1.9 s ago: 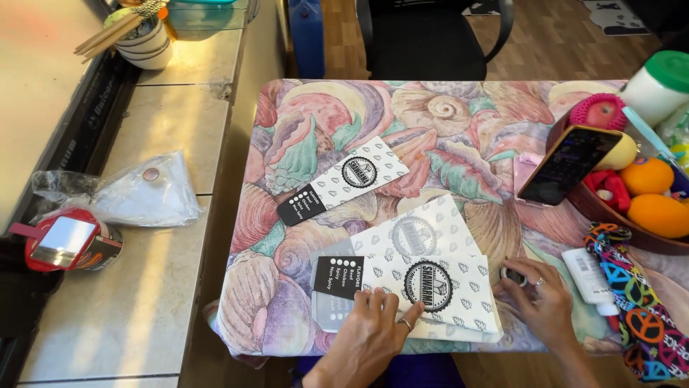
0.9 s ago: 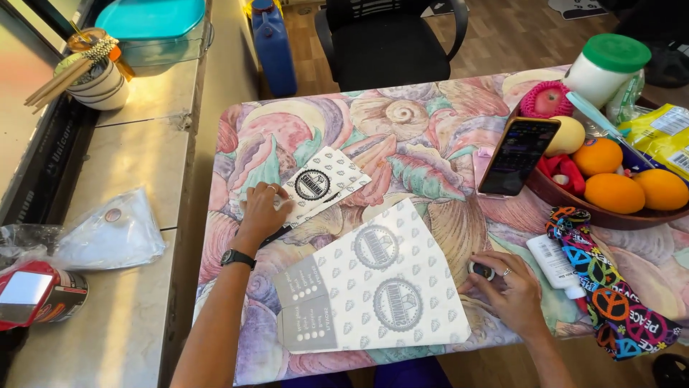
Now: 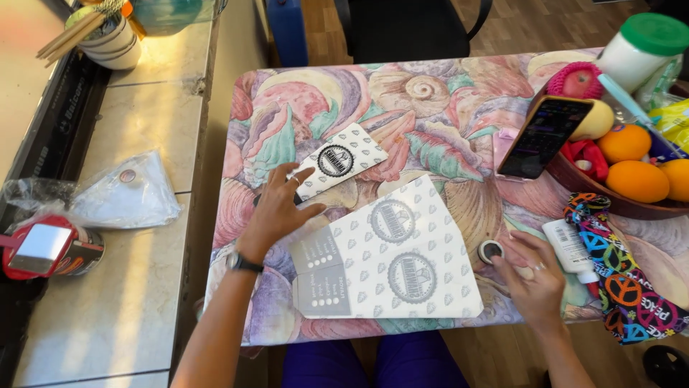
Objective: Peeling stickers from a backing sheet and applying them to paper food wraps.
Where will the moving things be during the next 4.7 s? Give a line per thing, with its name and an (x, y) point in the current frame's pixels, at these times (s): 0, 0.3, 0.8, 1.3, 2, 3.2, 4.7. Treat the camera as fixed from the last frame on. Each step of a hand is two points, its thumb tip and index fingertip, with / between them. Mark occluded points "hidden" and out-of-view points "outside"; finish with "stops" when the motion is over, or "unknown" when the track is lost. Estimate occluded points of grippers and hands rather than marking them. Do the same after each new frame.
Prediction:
left hand: (322, 208)/(311, 170) (318, 315)/(285, 259) (323, 320)/(301, 270) (325, 327)/(308, 286) (319, 321)/(306, 286) (317, 313)/(307, 282) (318, 320)/(306, 284)
right hand: (497, 257)/(507, 238) (462, 337)/(477, 277) (461, 322)/(479, 287) (405, 319)/(404, 309) (402, 312)/(403, 306) (391, 312)/(398, 300) (395, 309)/(398, 300)

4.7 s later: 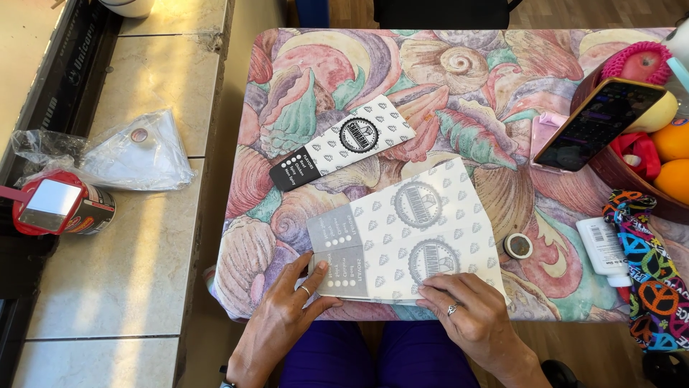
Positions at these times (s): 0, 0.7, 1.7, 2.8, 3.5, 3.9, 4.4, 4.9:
left hand: (334, 301)/(325, 264) (402, 297)/(389, 289) (395, 294)/(387, 289) (334, 292)/(333, 287) (325, 295)/(322, 288) (323, 290)/(322, 288) (327, 284)/(322, 288) (323, 282)/(308, 282)
right hand: (417, 298)/(421, 289) (419, 297)/(422, 290) (419, 293)/(421, 293) (385, 294)/(387, 293) (375, 295)/(372, 290) (372, 295)/(376, 289) (370, 287)/(376, 288) (372, 287)/(377, 290)

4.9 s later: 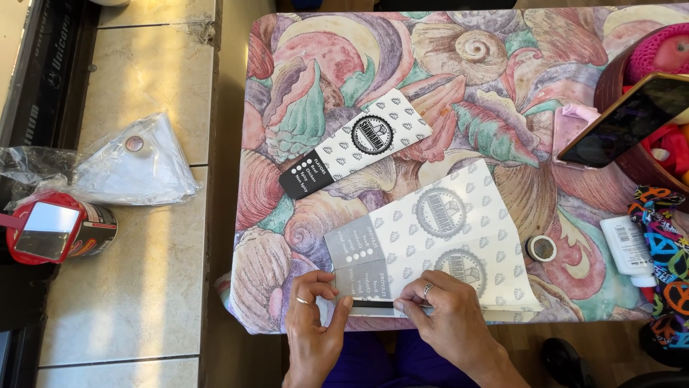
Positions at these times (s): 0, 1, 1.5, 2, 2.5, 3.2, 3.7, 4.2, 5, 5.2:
left hand: (346, 297)/(331, 299) (379, 327)/(390, 304) (372, 321)/(404, 303) (367, 314)/(419, 306) (377, 312)/(420, 300) (358, 305)/(431, 303) (354, 302)/(430, 304) stops
right hand: (397, 300)/(403, 303) (418, 304)/(421, 306) (436, 304)/(444, 305) (437, 306)/(442, 307) (457, 304)/(465, 307) (456, 309)/(472, 307) (464, 306)/(469, 309) (492, 305)/(500, 296) (500, 304)/(506, 298) (508, 302)/(510, 295)

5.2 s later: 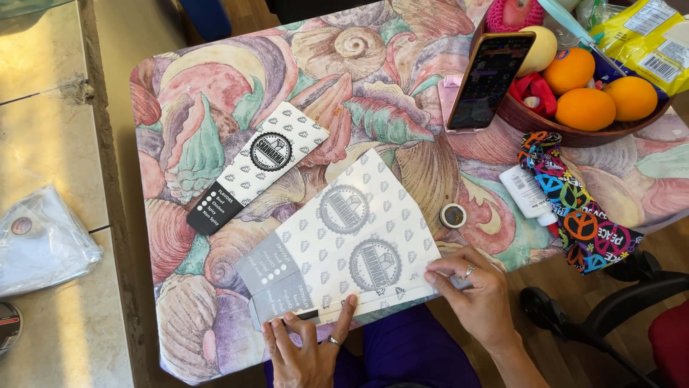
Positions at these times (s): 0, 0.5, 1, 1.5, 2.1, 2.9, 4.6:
small round white-rimmed jar: (453, 216) (450, 213) (403, 287) (429, 280) (393, 297) (397, 305) (333, 316)
left hand: (286, 315)/(352, 298) (292, 315)/(350, 295) (297, 315)/(347, 292) (287, 315)/(345, 295) (289, 317)/(347, 302) (317, 316)/(352, 307) (327, 339)/(310, 312)
right hand: (428, 275)/(428, 267) (438, 225)/(451, 216) (396, 303)/(395, 279) (421, 288)/(423, 272) (387, 312)/(391, 292) (393, 318)/(397, 300) (326, 336)/(326, 300)

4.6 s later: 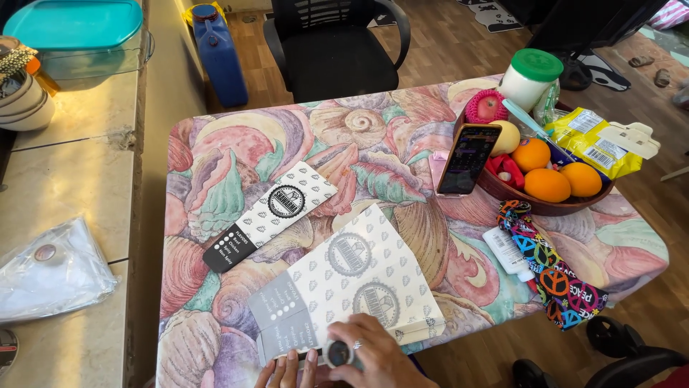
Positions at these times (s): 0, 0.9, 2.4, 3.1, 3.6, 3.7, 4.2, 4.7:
small round white-rimmed jar: (338, 352) hidden (235, 347) (228, 354) stops
left hand: (327, 383)/(313, 354) (356, 362)/(348, 352) (242, 350)/(236, 338) (293, 362)/(293, 372) (304, 349)/(293, 371) (302, 352)/(302, 347) (255, 354)/(252, 339) (249, 351)/(247, 334)
right hand: (329, 376)/(333, 337) (358, 364)/(357, 343) (367, 358)/(363, 344) (368, 351)/(359, 346) (354, 346)/(355, 341) (354, 344)/(355, 342) (353, 339)/(355, 343) (355, 337)/(355, 337)

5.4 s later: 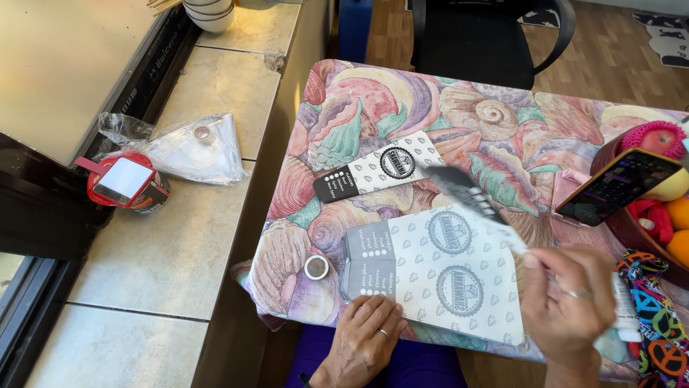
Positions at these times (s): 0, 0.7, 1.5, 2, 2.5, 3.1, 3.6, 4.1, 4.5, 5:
printed paper wrap sheet with two logos: (490, 210) (435, 255) (438, 266) (439, 278) (446, 266) (436, 278) stops
left hand: (407, 318)/(403, 307) (411, 315)/(404, 288) (417, 313)/(407, 284) (417, 310)/(409, 285) (414, 311)/(408, 286) (413, 308)/(407, 286) (395, 300)/(400, 292) (379, 283)/(392, 267) (376, 283)/(391, 270) (377, 278)/(390, 274)
right hand: (531, 253)/(535, 248) (419, 298)/(422, 294) (442, 211)/(450, 221) (425, 289)/(427, 286) (439, 269)/(447, 248) (431, 296)/(429, 286) (428, 295)/(430, 283) (433, 301)/(436, 292) (439, 301)/(442, 297) (445, 309)/(447, 302)

